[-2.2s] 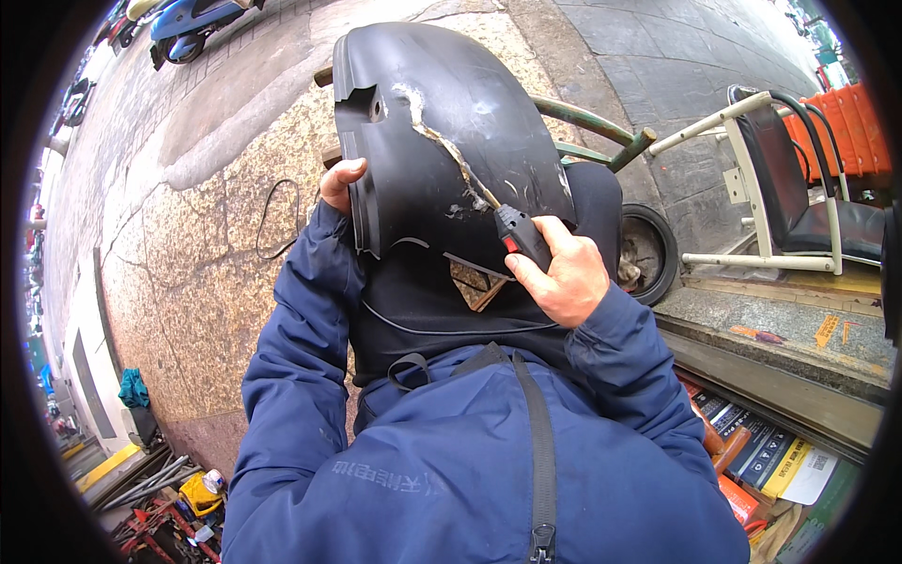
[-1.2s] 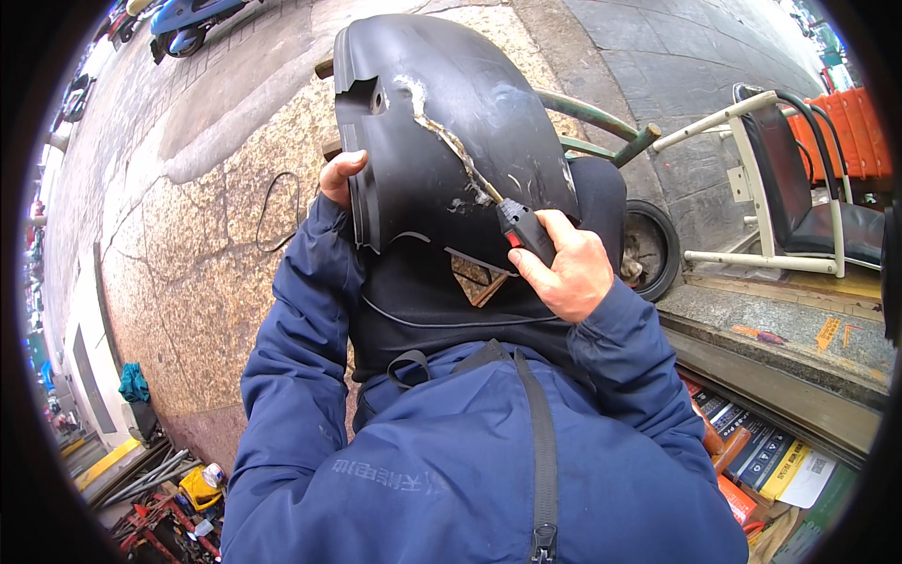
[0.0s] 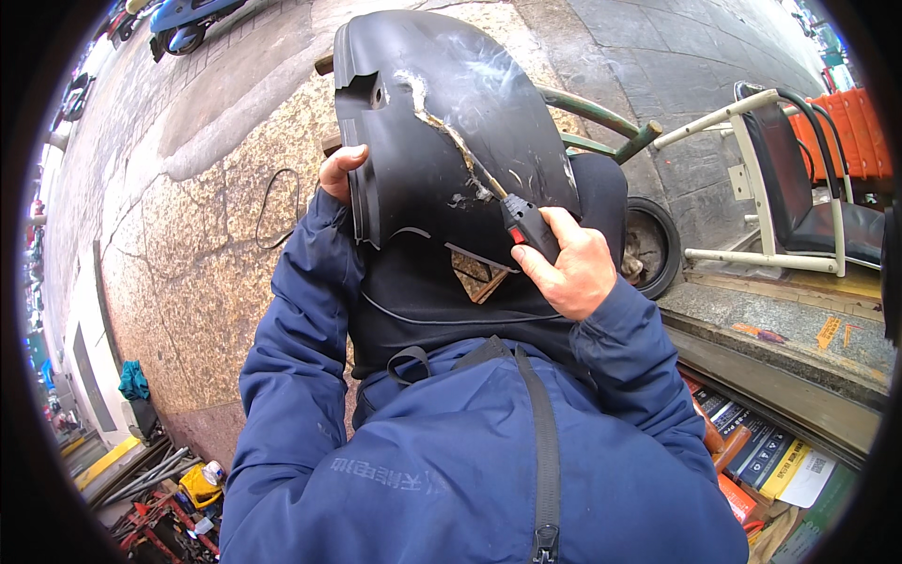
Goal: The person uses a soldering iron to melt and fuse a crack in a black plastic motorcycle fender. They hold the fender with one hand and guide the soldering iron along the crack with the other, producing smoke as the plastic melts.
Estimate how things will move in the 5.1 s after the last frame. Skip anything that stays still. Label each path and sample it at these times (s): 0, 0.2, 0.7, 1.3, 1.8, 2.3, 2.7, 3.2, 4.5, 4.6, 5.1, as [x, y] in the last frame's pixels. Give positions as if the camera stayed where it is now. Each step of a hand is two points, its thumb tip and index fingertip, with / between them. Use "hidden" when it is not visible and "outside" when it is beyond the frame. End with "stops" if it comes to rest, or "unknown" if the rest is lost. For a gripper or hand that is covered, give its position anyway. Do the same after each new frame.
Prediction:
black plastic motorcycle fender: [450, 127] [450, 127] [450, 127] [450, 127] [449, 128] [448, 130] [446, 132] [447, 133] [423, 110] [423, 109] [432, 105]
soldering iron with red switch: [526, 223] [526, 221] [531, 218] [539, 208] [535, 210] [542, 211] [521, 246] [518, 261] [531, 176] [526, 178] [517, 179]
left hand: [348, 152]/[394, 144] [347, 152]/[396, 141] [346, 147]/[393, 133] [347, 143]/[386, 132] [351, 141]/[389, 130] [354, 142]/[382, 132] [349, 145]/[380, 139] [346, 144]/[377, 139] [337, 111]/[352, 110] [341, 110]/[354, 110] [356, 130]/[344, 120]
right hand: [518, 250]/[534, 221] [518, 249]/[533, 220] [522, 246]/[539, 214] [524, 234]/[535, 211] [521, 237]/[531, 213] [528, 237]/[538, 214] [513, 272]/[526, 243] [508, 286]/[524, 258] [516, 182]/[517, 184] [512, 184]/[514, 187] [502, 188]/[506, 192]

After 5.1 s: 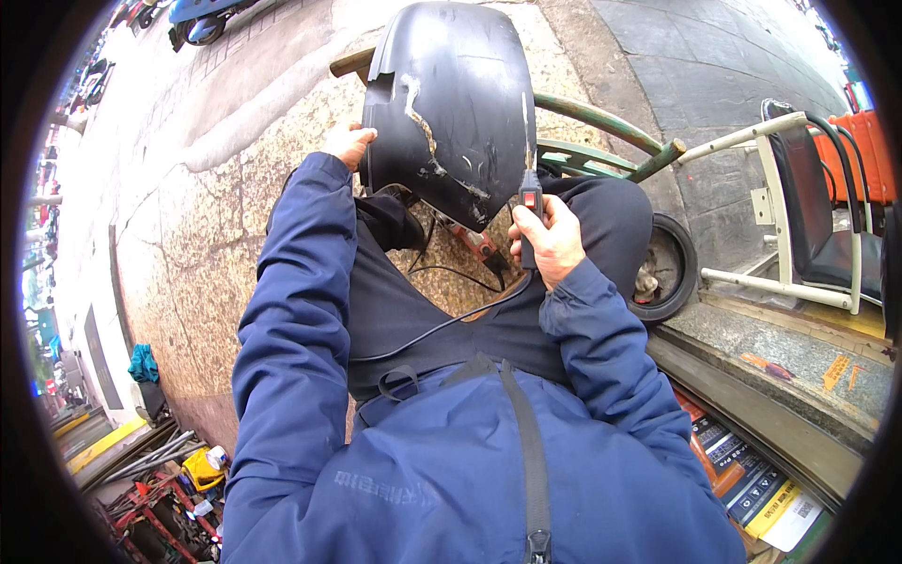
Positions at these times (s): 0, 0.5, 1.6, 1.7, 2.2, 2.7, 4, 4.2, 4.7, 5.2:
soldering iron with red switch: [530, 199] [536, 192] [316, 126] [320, 126] [341, 123] [342, 123] [486, 135] [500, 150] [524, 139] [516, 137]
left hand: [370, 134]/[360, 123] [387, 129]/[372, 116] [322, 141]/[328, 136] [327, 140]/[333, 140] [356, 125]/[358, 138] [360, 122]/[360, 141] [506, 174]/[508, 146] [518, 187]/[517, 175] [410, 157]/[387, 152] [382, 163]/[365, 173]
right hand: [513, 208]/[518, 210] [519, 201]/[522, 196] [546, 94]/[547, 87] [540, 109]/[537, 103] [549, 120]/[544, 118] [555, 114]/[552, 113] [500, 168]/[497, 161] [521, 181]/[507, 174] [509, 160]/[509, 156] [499, 155]/[504, 151]

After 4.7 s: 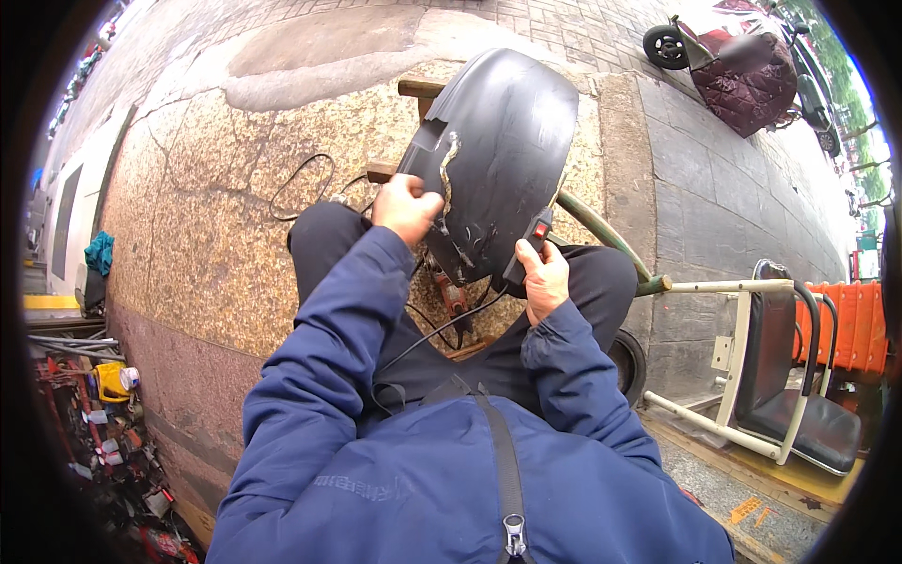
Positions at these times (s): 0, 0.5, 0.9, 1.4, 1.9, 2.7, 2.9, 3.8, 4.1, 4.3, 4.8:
black plastic motorcycle fender: [493, 158] [489, 160] [483, 159] [395, 177] [379, 207] [371, 205] [366, 193] [382, 212] [383, 213] [390, 221] [390, 238]
soldering iron with red switch: [538, 231] [531, 224] [578, 211] [543, 247] [510, 244] [502, 263] [494, 267] [488, 346] [482, 349] [484, 342] [474, 337]
left hand: [434, 203]/[416, 188] [404, 193]/[384, 194] [428, 121]/[410, 129] [258, 177]/[257, 160] [273, 208]/[262, 223] [237, 248]/[261, 195] [303, 247]/[324, 196] [367, 296]/[378, 261] [373, 302]/[383, 267] [373, 304]/[386, 269] [380, 334]/[392, 302]
right hand: [518, 244]/[518, 240] [510, 234]/[515, 232] [560, 225]/[563, 216] [528, 283]/[529, 247] [498, 270]/[498, 252] [484, 297]/[493, 272] [473, 296]/[483, 273] [472, 372]/[486, 338] [464, 373]/[483, 349] [466, 368]/[485, 329] [463, 371]/[477, 320]

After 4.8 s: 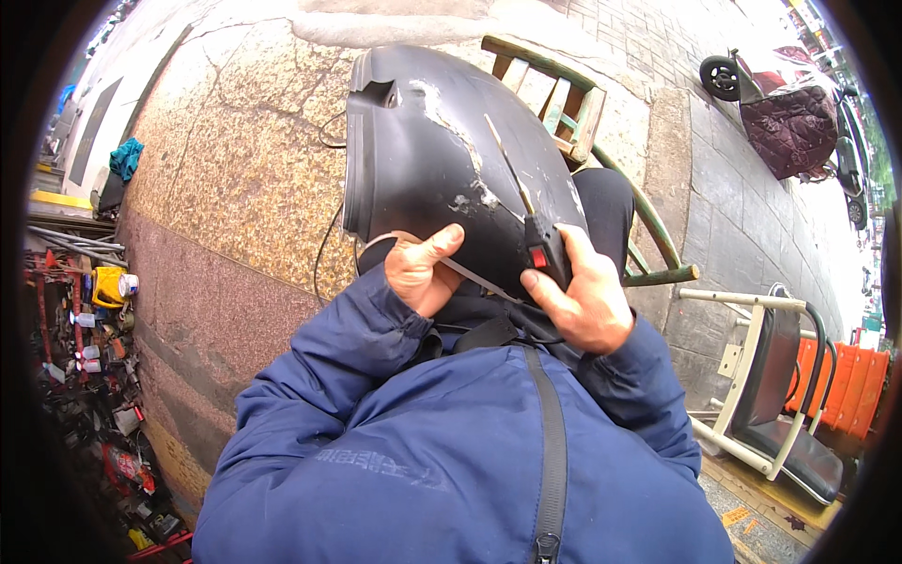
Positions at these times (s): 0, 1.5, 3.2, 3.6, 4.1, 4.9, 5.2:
soldering iron with red switch: [543, 247] [526, 276] [542, 284] [528, 277] stops
left hand: [449, 227]/[465, 202] [440, 218]/[453, 190] stops
right hand: [526, 278]/[547, 233] [507, 304]/[541, 284] [514, 314]/[545, 295] [508, 306]/[542, 288] stops

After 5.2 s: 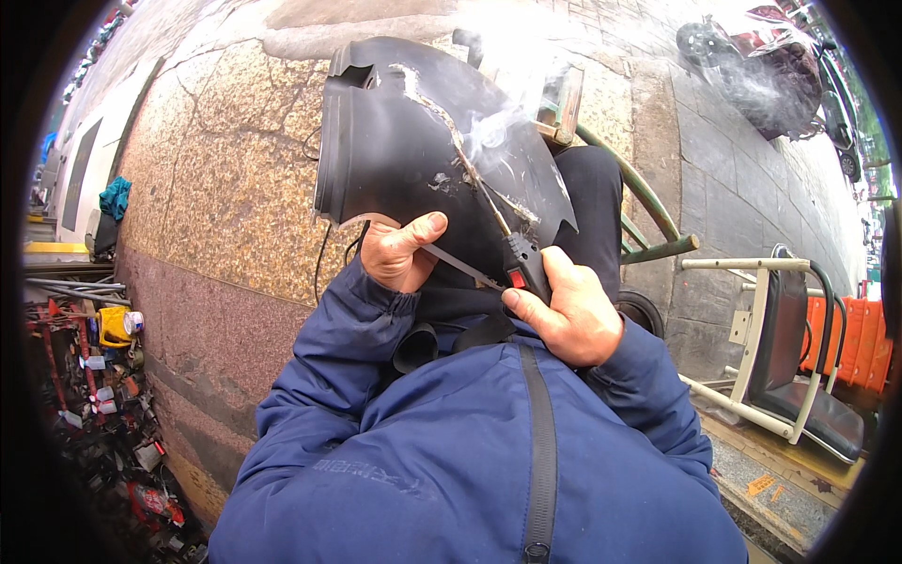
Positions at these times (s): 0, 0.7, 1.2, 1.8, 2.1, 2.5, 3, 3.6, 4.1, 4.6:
left hand: [434, 219]/[441, 183] [435, 221]/[439, 192] [433, 217]/[436, 192] [430, 218]/[436, 190] [428, 219]/[435, 198] [432, 218]/[436, 197] [431, 217]/[437, 198] [426, 219]/[434, 199] [424, 219]/[432, 200] [429, 215]/[432, 208]

